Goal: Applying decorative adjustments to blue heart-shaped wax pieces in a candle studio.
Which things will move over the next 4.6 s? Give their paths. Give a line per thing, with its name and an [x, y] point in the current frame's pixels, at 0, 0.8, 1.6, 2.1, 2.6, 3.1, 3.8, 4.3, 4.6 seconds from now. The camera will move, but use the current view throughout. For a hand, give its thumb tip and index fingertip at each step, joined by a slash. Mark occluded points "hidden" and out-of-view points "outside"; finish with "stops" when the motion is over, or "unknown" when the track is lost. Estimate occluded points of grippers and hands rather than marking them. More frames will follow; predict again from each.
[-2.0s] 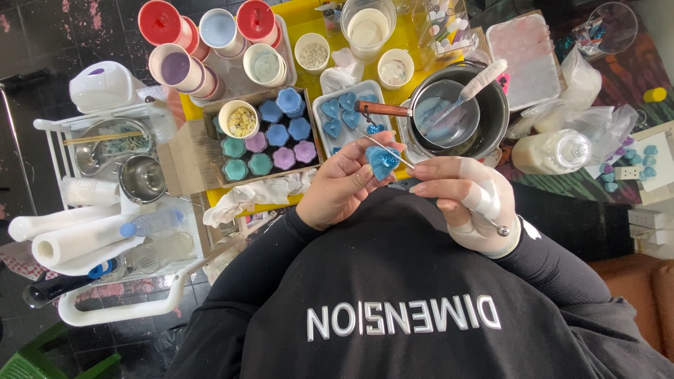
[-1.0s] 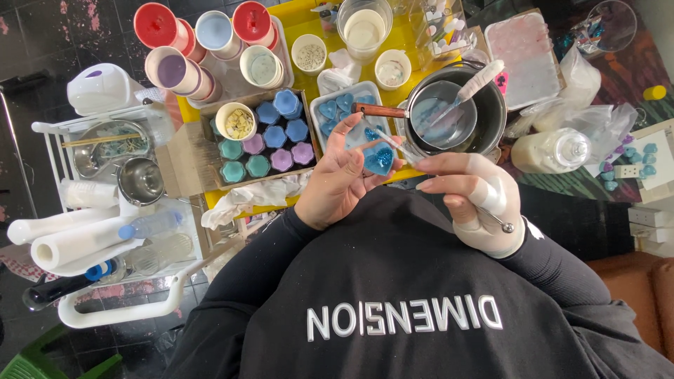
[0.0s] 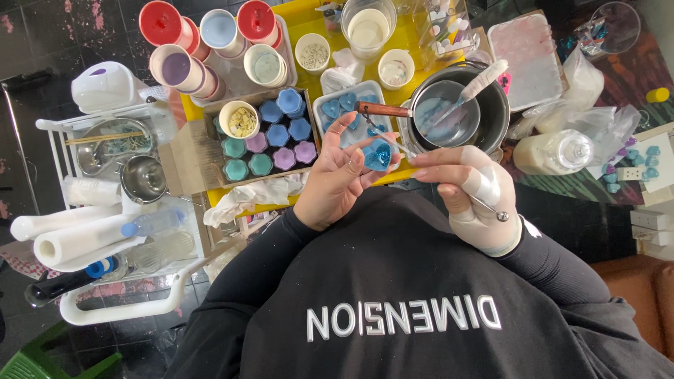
blue glitter wax heart: [377, 155] [377, 156] [378, 157] [382, 157] [381, 155] [390, 162] [373, 147] stops
thin metal stirring tool with ball end: [431, 164] [430, 164] [430, 169] [434, 169] [443, 145] [435, 132] [439, 157] [431, 162] [424, 166]
left hand: [356, 151]/[354, 114] [355, 151]/[358, 117] [356, 149]/[360, 117] [360, 151]/[363, 117] [358, 148]/[364, 119] [376, 165]/[375, 118] [363, 150]/[350, 107] stops
right hand: [431, 191]/[422, 177] [428, 186]/[420, 172] [431, 188]/[419, 167] [437, 181]/[426, 163] [434, 167]/[429, 148] [404, 172]/[403, 146] [436, 200]/[441, 193] [444, 174]/[433, 188] [435, 179]/[424, 191]

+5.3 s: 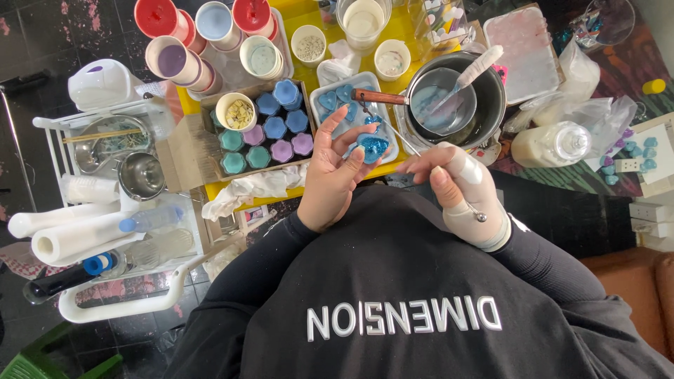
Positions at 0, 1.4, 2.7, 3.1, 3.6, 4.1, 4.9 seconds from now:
blue glitter wax heart: [372, 147] [383, 163] [377, 154] stops
thin metal stirring tool with ball end: [423, 160] [424, 146] [428, 168] [419, 168] stops
left hand: [361, 150]/[345, 110] [360, 155]/[385, 147] [360, 157]/[377, 136] stops
right hand: [434, 172]/[414, 176] [388, 184]/[390, 143] [451, 198]/[423, 193] [448, 195]/[421, 188] [435, 186]/[414, 186] [448, 181]/[423, 171] [431, 188]/[408, 175]

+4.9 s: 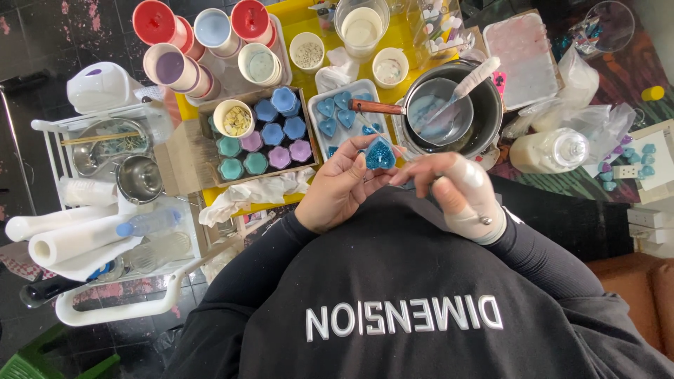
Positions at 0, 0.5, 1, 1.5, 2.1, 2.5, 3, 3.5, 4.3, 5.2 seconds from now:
left hand: [361, 156]/[379, 138] [357, 150]/[379, 140] [356, 150]/[381, 143] [355, 150]/[384, 143] [357, 151]/[382, 144] [358, 148]/[379, 146] [361, 152]/[382, 147] [365, 152]/[387, 140] [370, 158]/[382, 125] [371, 158]/[370, 115]
right hand: [433, 190]/[410, 176] [456, 177]/[432, 155] [441, 179]/[420, 165] [441, 180]/[421, 162] [435, 179]/[419, 166] [438, 170]/[425, 155] [439, 168]/[425, 151] [443, 173]/[428, 160] [436, 180]/[423, 175] [432, 173]/[417, 160]

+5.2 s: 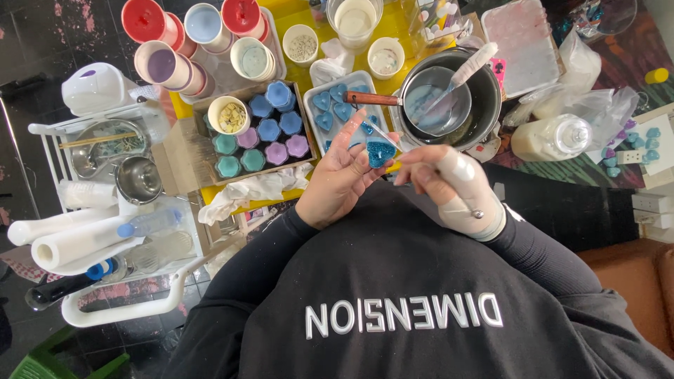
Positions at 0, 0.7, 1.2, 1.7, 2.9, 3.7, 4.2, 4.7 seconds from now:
blue glitter wax heart: [380, 154] [379, 152] [379, 153] [378, 152] [378, 154] [377, 154] [382, 161] [385, 170]
thin metal stirring tool with ball end: [418, 165] [418, 163] [415, 163] [416, 163] [414, 164] [408, 165] [421, 142] [419, 127]
left hand: [365, 153]/[363, 109] [364, 151]/[363, 110] [363, 150]/[365, 112] [359, 149]/[360, 112] [358, 149]/[364, 112] [357, 151]/[362, 111] [371, 168]/[364, 115] [357, 163]/[372, 126]
right hand: [427, 167]/[412, 154] [431, 164]/[418, 148] [426, 170]/[410, 152] [415, 178]/[402, 171] [423, 171]/[411, 159] [424, 171]/[419, 157] [383, 202]/[390, 136] [399, 184]/[383, 149]

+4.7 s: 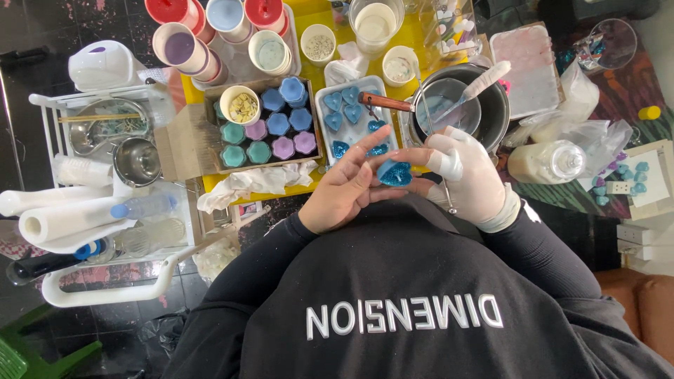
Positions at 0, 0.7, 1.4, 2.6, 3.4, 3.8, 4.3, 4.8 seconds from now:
blue glitter wax heart: [395, 174] [396, 180] [384, 160] [379, 158] stops
thin metal stirring tool with ball end: [433, 135] [433, 140] [457, 152] [422, 172] [430, 172] [421, 172] [423, 173] [436, 168]
left hand: [368, 165]/[385, 130] [383, 184]/[404, 153] [368, 161]/[380, 146] [362, 158]/[373, 144] [363, 160]/[374, 145] [363, 159]/[372, 146] [360, 156]/[371, 143] [361, 151]/[379, 137]
right hand: [407, 189]/[396, 153] [415, 184]/[391, 153] [479, 192]/[451, 182] [431, 210]/[409, 199] [445, 205]/[419, 191] [427, 213]/[407, 198] [432, 205]/[408, 192] [459, 196]/[432, 183]

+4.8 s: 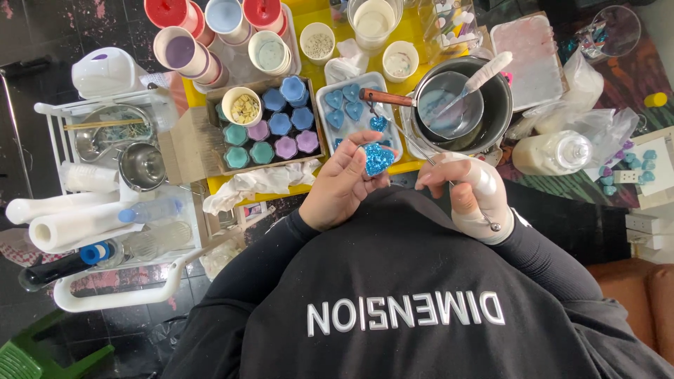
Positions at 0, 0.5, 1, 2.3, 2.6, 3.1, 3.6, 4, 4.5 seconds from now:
blue glitter wax heart: [377, 159] [380, 165] [382, 166] [338, 127] [335, 121] [358, 115] [365, 113] stops
thin metal stirring tool with ball end: [434, 166] [425, 172] [422, 174] [409, 160] [393, 153] [385, 156] stops
left hand: [359, 151]/[377, 136] [358, 155]/[393, 153] [364, 158]/[393, 150] [341, 141]/[339, 115] [336, 134]/[332, 109] [355, 128]/[354, 101] [361, 126]/[366, 99] [361, 129]/[369, 101] [363, 131]/[371, 102]
right hand: [457, 194]/[430, 182] [439, 206]/[411, 199] [436, 204]/[409, 190] [441, 176]/[405, 166] [412, 169]/[383, 160] [385, 176]/[381, 171] [376, 182]/[375, 176] stops

